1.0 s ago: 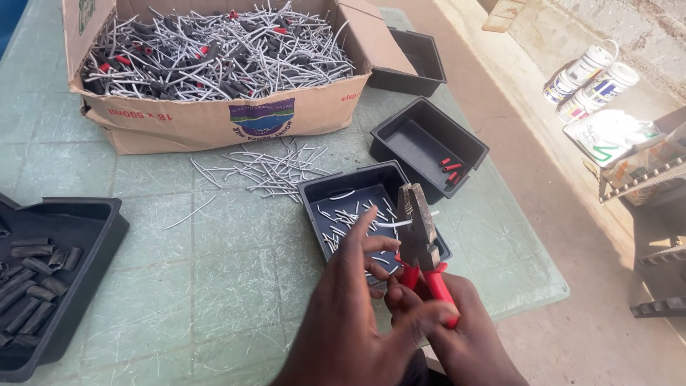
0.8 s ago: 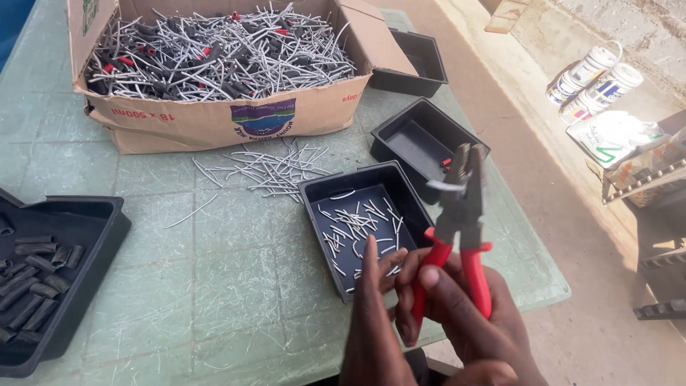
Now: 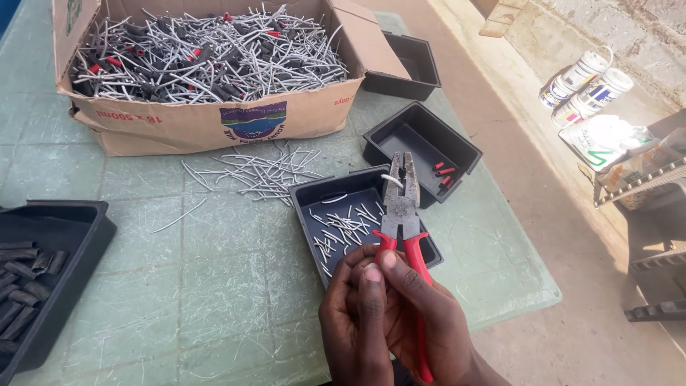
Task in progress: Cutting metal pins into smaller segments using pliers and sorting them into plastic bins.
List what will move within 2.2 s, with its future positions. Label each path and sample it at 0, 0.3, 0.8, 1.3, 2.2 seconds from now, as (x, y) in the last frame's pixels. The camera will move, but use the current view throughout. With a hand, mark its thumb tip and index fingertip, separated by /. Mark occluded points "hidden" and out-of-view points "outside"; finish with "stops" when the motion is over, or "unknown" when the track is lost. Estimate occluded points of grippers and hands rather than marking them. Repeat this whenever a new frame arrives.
red-handled pliers: (401, 236) (401, 238) (391, 229) (377, 256) (405, 236)
thin silver metal pin: (393, 180) (390, 184) (362, 182) (339, 224) (373, 193)
left hand: (385, 272)/(403, 248) (375, 281)/(394, 259) (364, 263)/(331, 203) (343, 227)/(341, 226) (396, 296)/(379, 271)
right hand: (386, 255)/(373, 272) (385, 265)/(381, 270) (386, 252)/(379, 300) (364, 288)/(357, 301) (403, 266)/(360, 249)

